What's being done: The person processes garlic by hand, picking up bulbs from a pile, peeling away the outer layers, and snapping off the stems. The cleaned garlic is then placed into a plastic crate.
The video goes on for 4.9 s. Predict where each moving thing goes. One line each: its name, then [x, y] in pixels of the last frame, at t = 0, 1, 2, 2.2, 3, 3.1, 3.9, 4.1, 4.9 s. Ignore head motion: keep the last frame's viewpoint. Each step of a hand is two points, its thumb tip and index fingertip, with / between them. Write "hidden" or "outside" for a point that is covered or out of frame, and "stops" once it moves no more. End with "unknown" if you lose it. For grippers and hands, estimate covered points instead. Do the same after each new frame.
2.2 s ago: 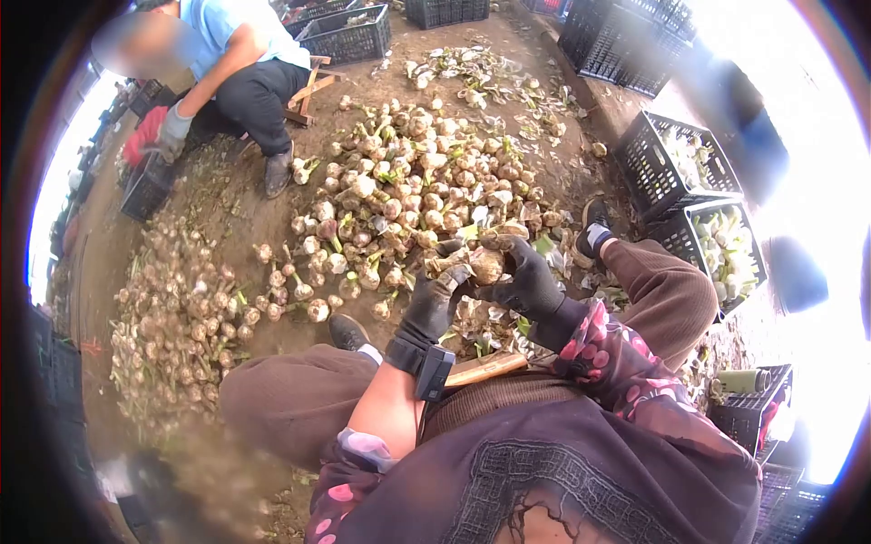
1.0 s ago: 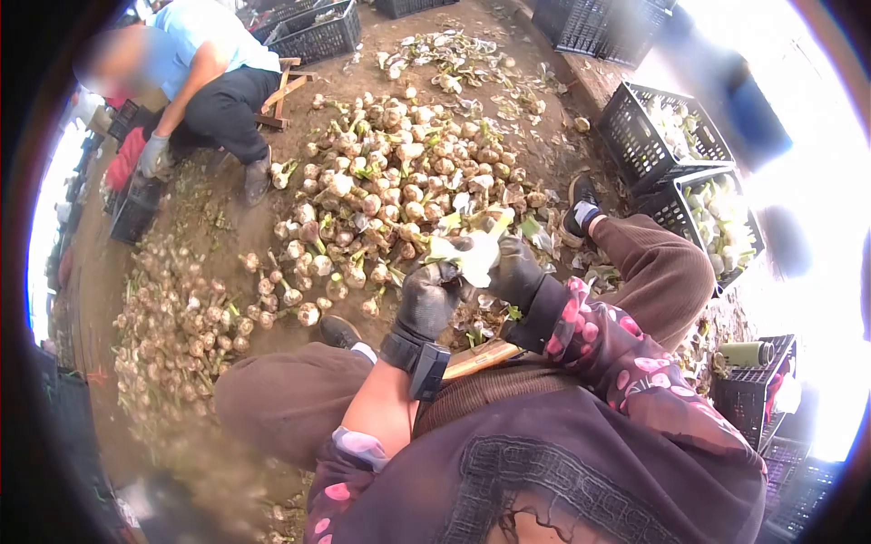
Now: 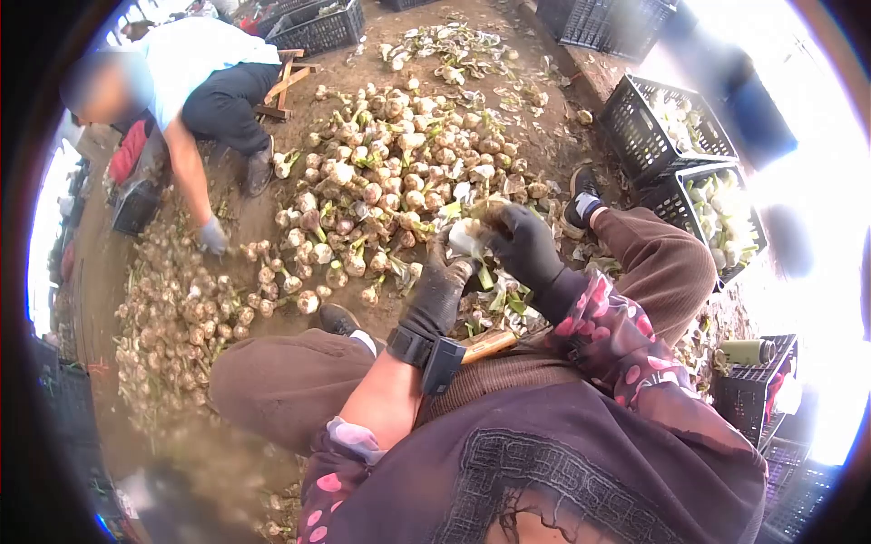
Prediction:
white garlic bulb with pale stem: [467, 239] [533, 268] [490, 258] [508, 239] [511, 244] [538, 273] [480, 244] hidden hidden
left hand: [472, 257]/[461, 224] [500, 297]/[511, 242] [490, 261]/[502, 251] [486, 244]/[504, 234] [491, 242]/[507, 232] [496, 245]/[513, 236] [487, 316]/[488, 309] [472, 309]/[469, 306] [462, 301]/[466, 284]
right hand: [483, 234]/[485, 212] [476, 238]/[472, 233] [500, 285]/[497, 233] [496, 262]/[521, 218] [527, 230]/[533, 231] [529, 230]/[532, 229] [483, 264]/[485, 245] [476, 256]/[478, 247] [526, 212]/[541, 203]

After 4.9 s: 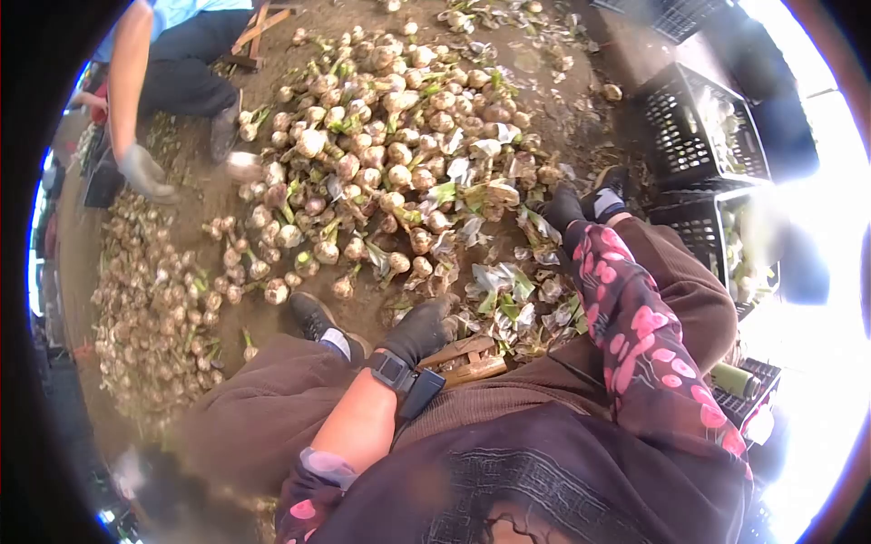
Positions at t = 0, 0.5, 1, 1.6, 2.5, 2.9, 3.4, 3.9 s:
purplish garlic bulb with green stem: hidden hidden [330, 275] [383, 290] [495, 300] [512, 295] [525, 258] [474, 293]
left hand: [449, 322]/[455, 299] [450, 317]/[454, 289] [337, 281]/[324, 260] [404, 308]/[399, 288] [469, 273]/[476, 266] [474, 296]/[490, 269] [487, 283]/[486, 250] [460, 272]/[483, 271]
right hand: [533, 202]/[552, 193] [504, 323]/[507, 314] [423, 309]/[418, 282] [475, 322]/[462, 315] [476, 335]/[503, 260] [490, 331]/[510, 248] [512, 260]/[521, 227] [478, 297]/[473, 268]

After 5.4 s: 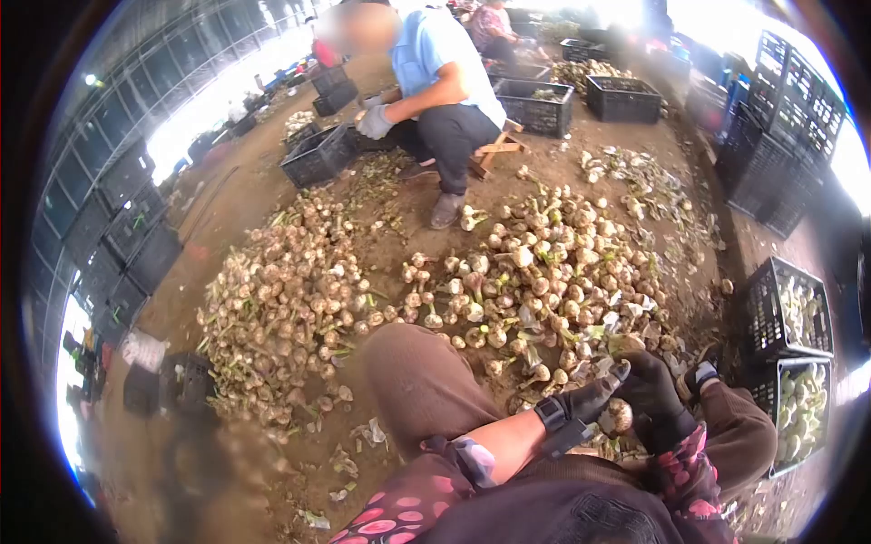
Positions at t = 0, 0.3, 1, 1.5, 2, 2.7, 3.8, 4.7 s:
purplish garlic bulb with green stem: [614, 416] [613, 379] [614, 397] [616, 377] [595, 366] [642, 346] [623, 363] [632, 369]
left hand: [620, 361]/[636, 387] [588, 333]/[622, 358] [617, 355]/[635, 373] [611, 364]/[614, 371] [557, 324]/[594, 341] [630, 379]/[637, 359] [607, 342]/[611, 347] [607, 369]/[623, 355]
right hand: [620, 366]/[621, 355] [664, 350]/[667, 351] [625, 363]/[617, 360] [624, 362]/[616, 351] [650, 353]/[652, 338] [636, 346]/[639, 335] [609, 384]/[632, 340] [650, 363]/[642, 358]

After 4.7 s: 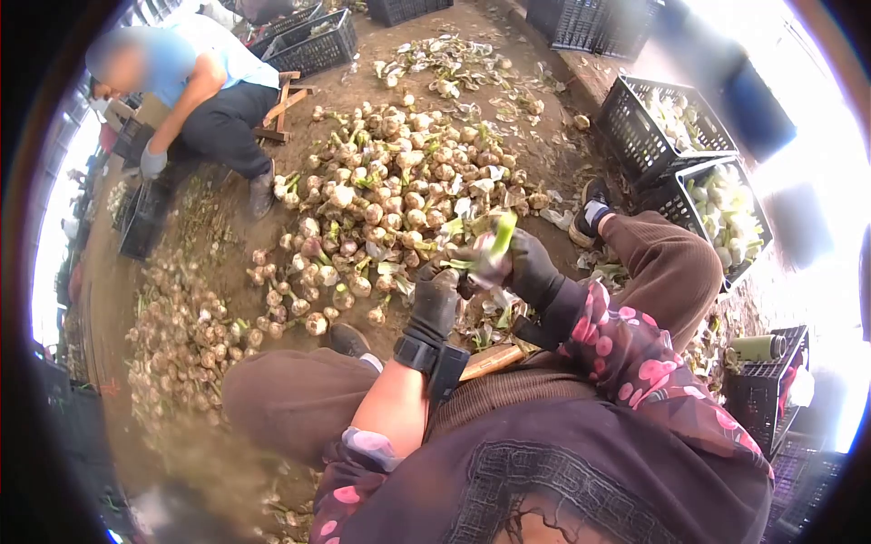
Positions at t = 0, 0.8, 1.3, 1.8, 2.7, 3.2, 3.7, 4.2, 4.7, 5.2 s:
purplish garlic bulb with green stem: [491, 258] [520, 211] [493, 224] [449, 249] [461, 242] [477, 247] [641, 200] hidden hidden hidden
left hand: [463, 271]/[473, 248] [453, 258]/[447, 227] [450, 285]/[438, 250] [461, 272]/[437, 239] [457, 270]/[454, 235] [450, 272]/[450, 242] [471, 284]/[479, 269] [503, 305]/[500, 256] [491, 270]/[487, 241] [520, 330]/[525, 312]
right hand: [510, 241]/[494, 241] [542, 202]/[521, 196] [513, 209]/[497, 195] [464, 257]/[472, 239] [510, 220]/[505, 223] [479, 273]/[469, 217] [646, 189]/[638, 187] [485, 273]/[482, 254] [562, 242]/[567, 236] [470, 324]/[451, 312]

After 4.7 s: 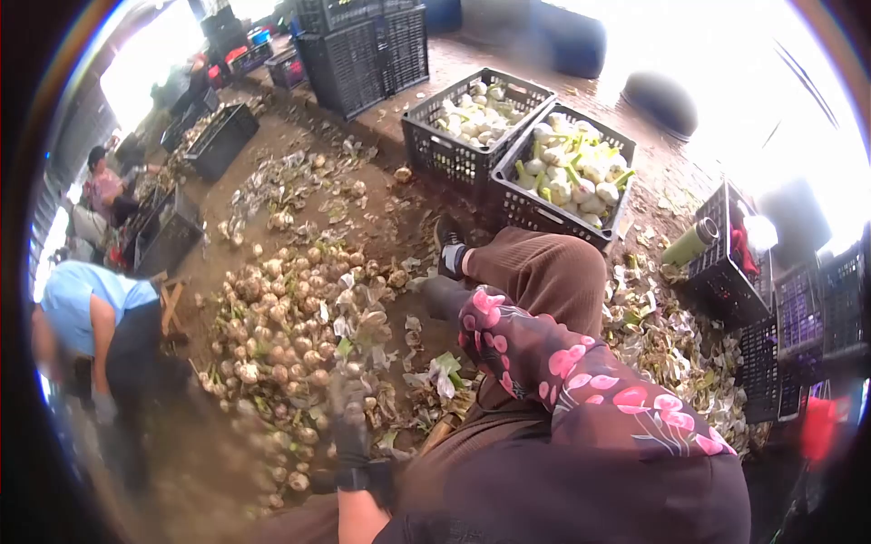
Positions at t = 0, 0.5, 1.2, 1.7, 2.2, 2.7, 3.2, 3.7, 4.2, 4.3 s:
dirt-speckled garlic bulb: [297, 480] [297, 480] [297, 480] [278, 487] [271, 498] hidden hidden hidden hidden hidden
pale garlic bulb with thin stem: hidden hidden [281, 484] [281, 484] [281, 484] [281, 484] [281, 484] [273, 455] hidden hidden
left hand: [361, 392]/[348, 366] [413, 425]/[416, 402] [280, 448]/[273, 440] [270, 484]/[263, 479] [272, 486]/[264, 478] [256, 532]/[248, 528] [261, 514]/[254, 508] [265, 501]/[255, 492] [283, 470]/[278, 459] [292, 461]/[288, 451]
right hand: [427, 309]/[430, 300] [403, 420]/[383, 418] [342, 437]/[325, 426] [303, 484]/[297, 487] [273, 394]/[259, 390] [326, 540]/[314, 543] [314, 529]/[305, 532] [302, 470]/[296, 471] [285, 412]/[266, 405] [274, 355]/[258, 346]

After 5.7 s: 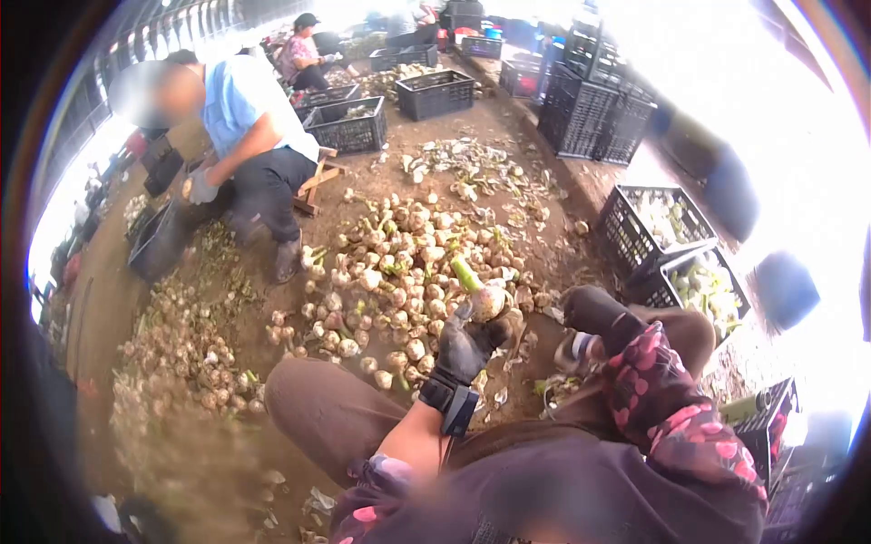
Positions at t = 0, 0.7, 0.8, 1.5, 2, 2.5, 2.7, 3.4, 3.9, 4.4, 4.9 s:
large garlic bulb with thick green stem: [485, 301] [488, 313] [494, 314] [504, 314] [527, 300] [505, 303] [490, 304] [528, 321] [526, 323] [686, 273] hidden
left hand: [466, 301]/[491, 290] [475, 300]/[476, 306] [480, 306]/[483, 312] [498, 314]/[499, 299] [507, 386]/[509, 376] [509, 319]/[502, 294] [499, 325]/[480, 291] [525, 337]/[524, 302] [529, 338]/[531, 330] [533, 374]/[542, 368] [525, 371]/[524, 365]
right hand: [558, 322]/[556, 300] [484, 335]/[487, 289] [488, 336]/[493, 293] [518, 299]/[504, 305] [550, 278]/[524, 281] [519, 301]/[509, 291] [507, 307]/[510, 292] [542, 289]/[538, 297] [531, 326]/[533, 303] [685, 267]/[681, 272] [649, 281]/[649, 282]

